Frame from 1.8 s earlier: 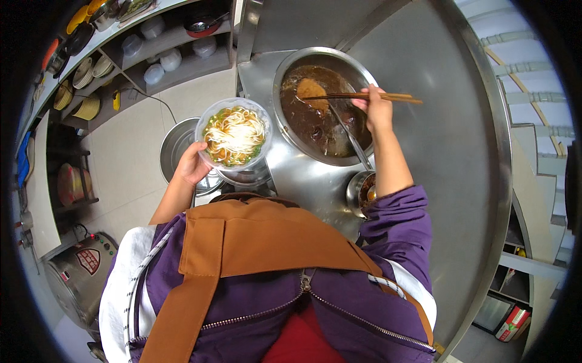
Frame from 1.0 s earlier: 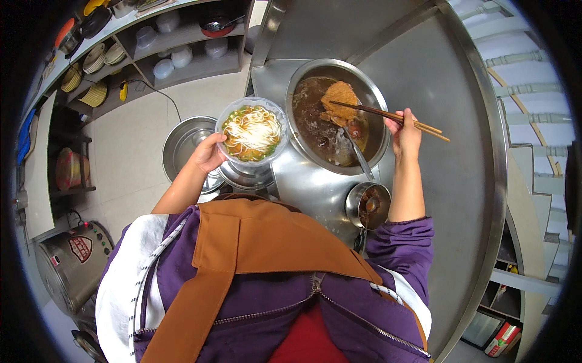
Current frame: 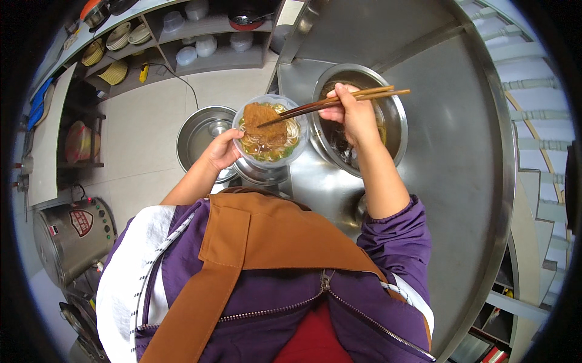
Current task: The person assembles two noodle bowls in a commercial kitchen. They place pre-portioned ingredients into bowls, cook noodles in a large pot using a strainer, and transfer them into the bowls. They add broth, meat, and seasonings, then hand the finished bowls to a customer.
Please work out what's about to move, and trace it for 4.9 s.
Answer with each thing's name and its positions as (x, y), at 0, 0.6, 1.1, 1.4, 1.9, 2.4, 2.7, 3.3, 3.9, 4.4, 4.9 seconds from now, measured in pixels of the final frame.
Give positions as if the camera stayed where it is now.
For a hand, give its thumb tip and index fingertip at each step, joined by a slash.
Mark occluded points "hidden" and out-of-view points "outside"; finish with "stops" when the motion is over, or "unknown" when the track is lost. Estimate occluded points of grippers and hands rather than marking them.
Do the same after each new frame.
clear plastic bowl of noodles: (270, 131) (271, 130) (273, 130) (271, 132) (262, 135) (235, 139) (207, 123) (176, 30) outside outside outside
long wooden chopsticks: (335, 102) (368, 101) (399, 144) (358, 150) (364, 147) hidden hidden hidden hidden hidden hidden
slice of braised meat: (265, 125) (276, 126) (277, 126) (275, 128) (264, 130) (237, 135) (207, 118) (177, 27) outside outside outside
left hand: (241, 132)/(255, 126) (242, 134)/(256, 127) (242, 134)/(257, 126) (239, 139)/(255, 129) (233, 150)/(246, 137) (219, 154)/(223, 142) (191, 139)/(194, 128) (159, 36)/(165, 34) outside outside outside
right hand: (340, 84)/(333, 94) (362, 86)/(355, 96) (393, 132)/(394, 135) (355, 160)/(363, 156) (407, 170)/(416, 147) (340, 124)/(346, 117) (296, 97)/(298, 92) (272, 5)/(270, 7) outside outside outside

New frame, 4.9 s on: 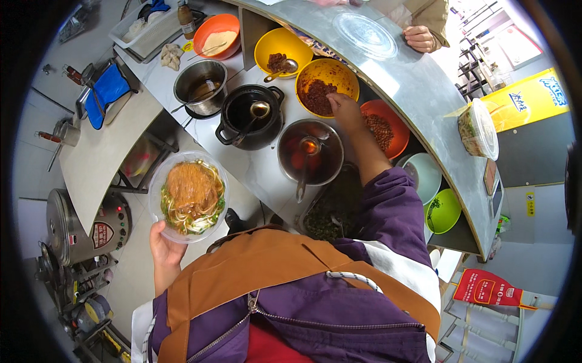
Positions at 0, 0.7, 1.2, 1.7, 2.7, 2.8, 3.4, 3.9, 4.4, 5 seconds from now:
clear plastic bowl of noodles: (189, 197) (186, 193) (184, 198) (180, 194) (257, 133) (257, 133) (254, 132) (252, 132) (210, 196) (230, 204)
slice of braised meat: (192, 189) (191, 184) (187, 188) (183, 185) (261, 127) (262, 126) (258, 120) (259, 122) (214, 183) (235, 194)
long thin metal spoon: (334, 100) (336, 104) (332, 89) (354, 95) (400, 106) (404, 109) (303, 231) (395, 97) (349, 102) (349, 102)
steel chili oil ladle: (305, 168) (305, 168) (305, 168) (305, 168) (305, 168) (305, 168) (305, 168) (305, 168) (305, 168) (330, 160)
left hand: (161, 221)/(175, 202) (154, 220)/(171, 199) (152, 226)/(170, 205) (146, 222)/(163, 198) (210, 151)/(235, 138) (211, 150)/(235, 138) (206, 150)/(232, 134) (200, 155)/(225, 138) (169, 220)/(189, 199) (194, 222)/(212, 208)
right hand: (331, 98)/(330, 95) (337, 107)/(335, 105) (330, 79)/(331, 81) (372, 87)/(364, 85) (442, 126)/(429, 120) (445, 129)/(431, 123) (362, 288)/(352, 280) (427, 117)/(412, 111) (378, 152)/(392, 129) (326, 184)/(330, 177)

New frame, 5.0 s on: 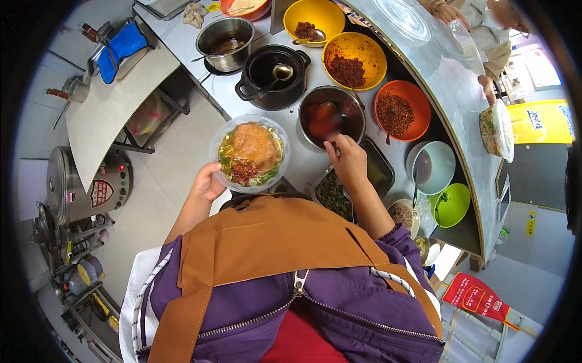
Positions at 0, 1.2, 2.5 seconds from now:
clear plastic bowl of noodles: (250, 153) (270, 141) (270, 137)
slice of braised meat: (256, 145) (275, 133) (274, 130)
steel chili oil ladle: (330, 132) (326, 149) (345, 137)
left hand: (218, 164)/(233, 156) (242, 146)/(255, 140) (242, 144)/(255, 138)
right hand: (328, 145)/(332, 140) (364, 162)/(358, 159) (394, 152)/(385, 148)

